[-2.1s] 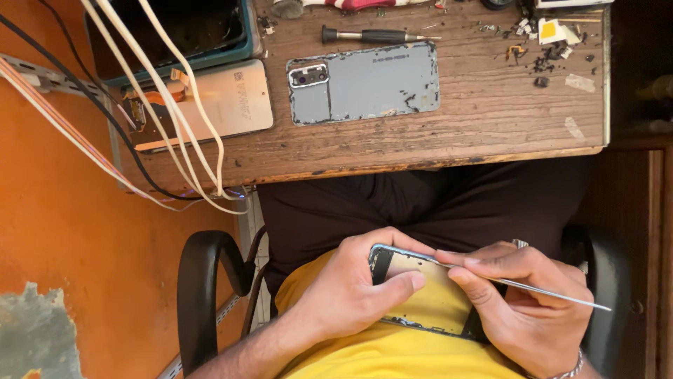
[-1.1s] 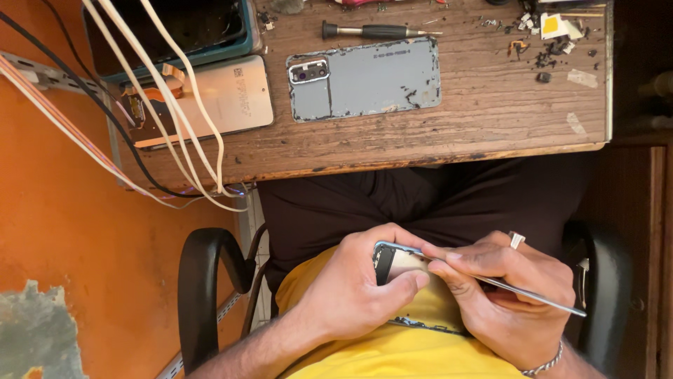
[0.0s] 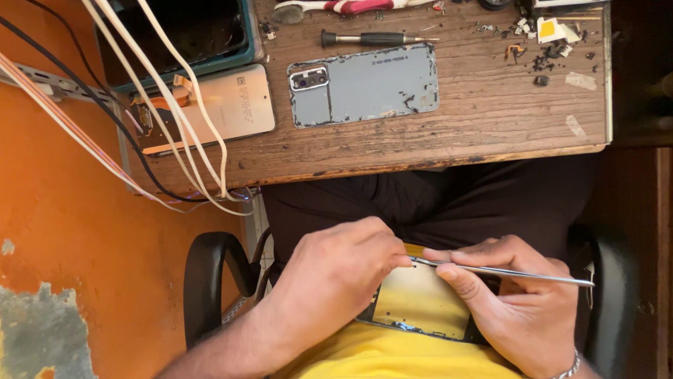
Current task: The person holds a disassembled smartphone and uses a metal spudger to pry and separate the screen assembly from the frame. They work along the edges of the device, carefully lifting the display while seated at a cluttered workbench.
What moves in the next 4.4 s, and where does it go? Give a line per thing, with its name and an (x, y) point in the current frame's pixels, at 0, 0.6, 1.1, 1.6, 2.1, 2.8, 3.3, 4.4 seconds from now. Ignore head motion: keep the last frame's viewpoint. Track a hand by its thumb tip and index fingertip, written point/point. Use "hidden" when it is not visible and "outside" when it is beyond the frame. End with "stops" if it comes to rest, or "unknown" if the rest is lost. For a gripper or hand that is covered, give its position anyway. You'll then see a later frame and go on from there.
left hand: (402, 267)/(394, 259) (405, 263)/(397, 255) (401, 243)/(389, 241) (402, 257)/(398, 236) (390, 265)/(388, 258) (391, 267)/(392, 257) (380, 203)/(358, 209) (369, 352)/(355, 347)
right hand: (444, 267)/(458, 263) (453, 260)/(462, 254) (455, 260)/(460, 253) (455, 261)/(463, 256) (445, 266)/(454, 257) (448, 264)/(455, 257) (453, 264)/(460, 257) (400, 305)/(407, 301)

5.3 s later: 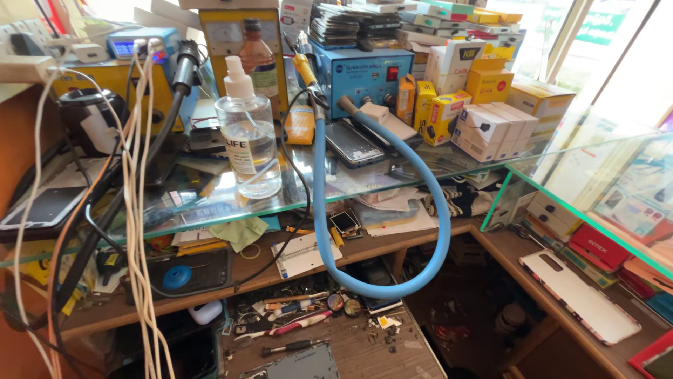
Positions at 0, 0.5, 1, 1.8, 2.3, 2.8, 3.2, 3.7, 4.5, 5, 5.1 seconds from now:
disassembled smartphone frame: hidden (433, 311) (475, 307) (442, 336) (442, 330) (439, 331) (442, 331) (445, 328) (450, 323) stops
metal tweezers (pry tool): hidden (503, 268) (564, 266) (583, 282) (586, 274) (582, 285) (577, 277) (571, 234) (608, 254) (591, 243) (591, 241)
right hand: (395, 316)/(399, 312) (445, 271)/(454, 267) (497, 258)/(510, 251) (500, 252)/(520, 244) (510, 247)/(531, 241) (503, 252)/(516, 247) (491, 245)/(506, 243) (519, 242)/(529, 237) (542, 253)/(555, 240) (534, 243)/(542, 235) (537, 242)/(544, 233)

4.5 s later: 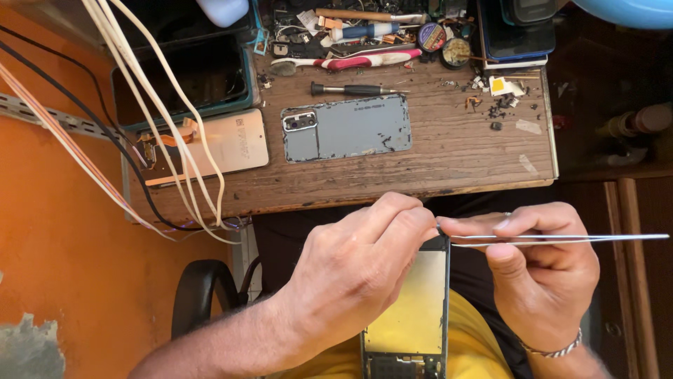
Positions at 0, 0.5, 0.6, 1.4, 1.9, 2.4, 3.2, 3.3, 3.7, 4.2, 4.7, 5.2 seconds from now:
disassembled smartphone frame: (406, 321) (406, 319) (407, 321) (406, 330) (409, 327) (404, 331) (410, 336) (409, 333) (401, 326) (400, 324) (403, 325) (412, 326)
metal tweezers (pry tool): (559, 239) (545, 229) (545, 227) (555, 247) (550, 240) (545, 251) (551, 273) (548, 265) (543, 239) (548, 239) (552, 245) (559, 245)
left hand: (421, 237)/(424, 222) (416, 237)/(421, 225) (423, 232)/(421, 225) (415, 229)/(409, 233) (362, 195)/(354, 207) (427, 269)/(435, 232) (440, 278)/(447, 236) (439, 273)/(447, 235) (430, 254)/(436, 226) (429, 239)/(413, 239) (420, 244)/(419, 232) (372, 182)/(364, 148)
right hand: (497, 242)/(510, 227) (490, 232)/(499, 223) (493, 231)/(501, 221) (490, 242)/(500, 230) (497, 240)/(499, 229) (474, 243)/(486, 232) (463, 239)/(476, 238) (462, 238)/(474, 239) (477, 235)/(484, 235) (483, 236)/(491, 231) (481, 241)/(491, 231) (497, 238)/(503, 235)

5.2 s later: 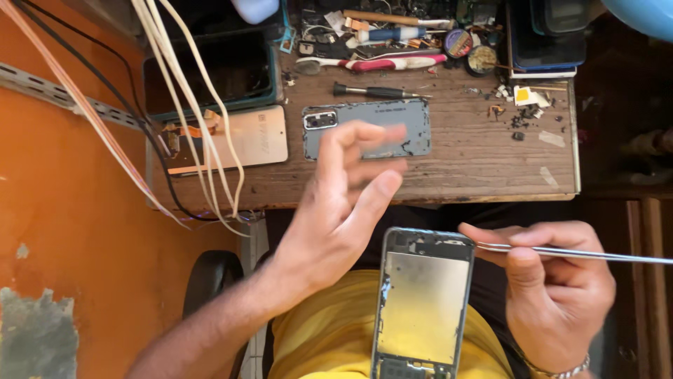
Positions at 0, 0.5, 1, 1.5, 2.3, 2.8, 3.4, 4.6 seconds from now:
metal tweezers (pry tool): (578, 254) (558, 269) (559, 284) (549, 290) (547, 277) (539, 285) (527, 260) (569, 256)
left hand: (395, 176)/(388, 144) (440, 275)/(447, 231) (443, 284)/(448, 238) (445, 297)/(440, 244) (446, 288)/(445, 244) (445, 290)/(439, 239) (443, 286)/(437, 238) (431, 221)/(423, 217)
right hand: (514, 243)/(520, 241) (477, 243)/(492, 234) (471, 245)/(489, 241) (452, 242)/(471, 242) (459, 241)/(473, 241) (447, 238)/(462, 236) (442, 238)/(456, 237) (500, 242)/(508, 235)

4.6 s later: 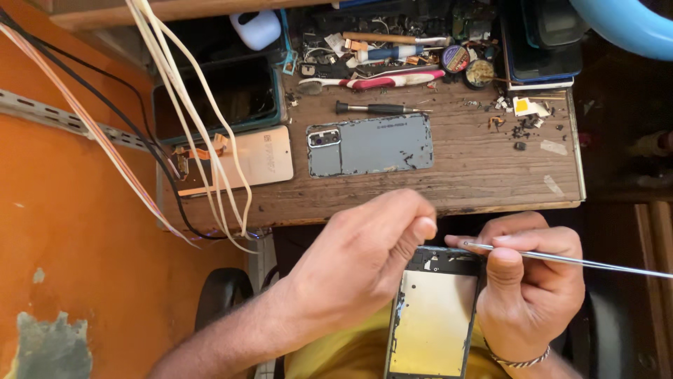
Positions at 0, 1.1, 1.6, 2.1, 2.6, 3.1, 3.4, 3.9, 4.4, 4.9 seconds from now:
disassembled smartphone frame: (432, 339) (430, 340) (427, 336) (428, 332) (428, 328) (387, 336) stops
metal tweezers (pry tool): (568, 260) (563, 283) (559, 279) (551, 271) (556, 269) (510, 310) (501, 324) (491, 331) (498, 327) (491, 331)
left hand: (430, 232)/(422, 227) (401, 227)/(390, 207) (388, 264)/(388, 256) (394, 242)/(394, 229) (424, 335)/(427, 263) (381, 341)/(421, 315) (383, 340)/(418, 316) (390, 341)/(414, 320) (386, 338)/(417, 320) (386, 337)/(415, 316)
right hand: (500, 249)/(507, 241) (476, 243)/(498, 240) (476, 240)/(495, 240) (487, 240)/(506, 243) (492, 238)/(514, 238) (450, 302)/(462, 294) (441, 312)/(455, 305) (433, 315)/(446, 309) (439, 314)/(455, 308) (433, 311)/(449, 306)

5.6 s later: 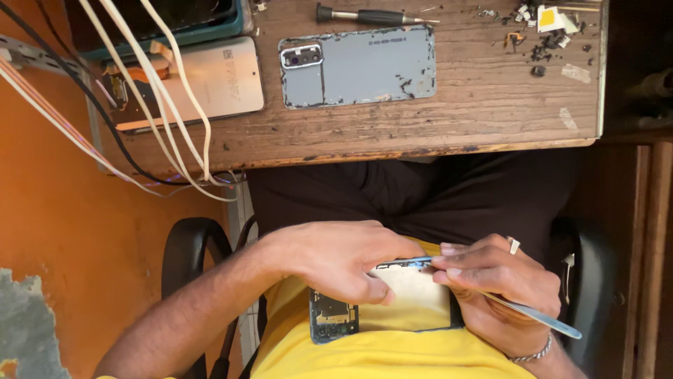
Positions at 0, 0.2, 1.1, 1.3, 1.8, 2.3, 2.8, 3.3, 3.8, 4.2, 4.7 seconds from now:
disassembled smartphone frame: (387, 299) (387, 297) (392, 300) (391, 303) (392, 303) (396, 297) (399, 293) (400, 283) (398, 283) (401, 282) (414, 278)
metal tweezers (pry tool): (503, 301) (500, 297) (518, 302) (510, 303) (502, 300) (504, 264) (512, 265) (534, 260) (521, 247) (526, 248) (547, 251)
left hand: (386, 297)/(414, 275) (388, 298)/(410, 277) (390, 303)/(413, 281) (392, 305)/(410, 282) (391, 302)/(409, 281) (393, 293)/(419, 271) (432, 280)/(415, 259) (439, 273)/(430, 261) (419, 267)/(430, 258) (432, 237)/(417, 233) (403, 244)/(400, 185)
right hand: (434, 271)/(452, 269) (436, 274)/(454, 269) (444, 274)/(464, 272) (439, 276)/(459, 273) (433, 276)/(451, 272) (451, 269)/(467, 264) (457, 269)/(474, 264) (474, 253)/(488, 253) (463, 248)/(476, 242) (466, 244)/(480, 239) (480, 244)/(498, 238)

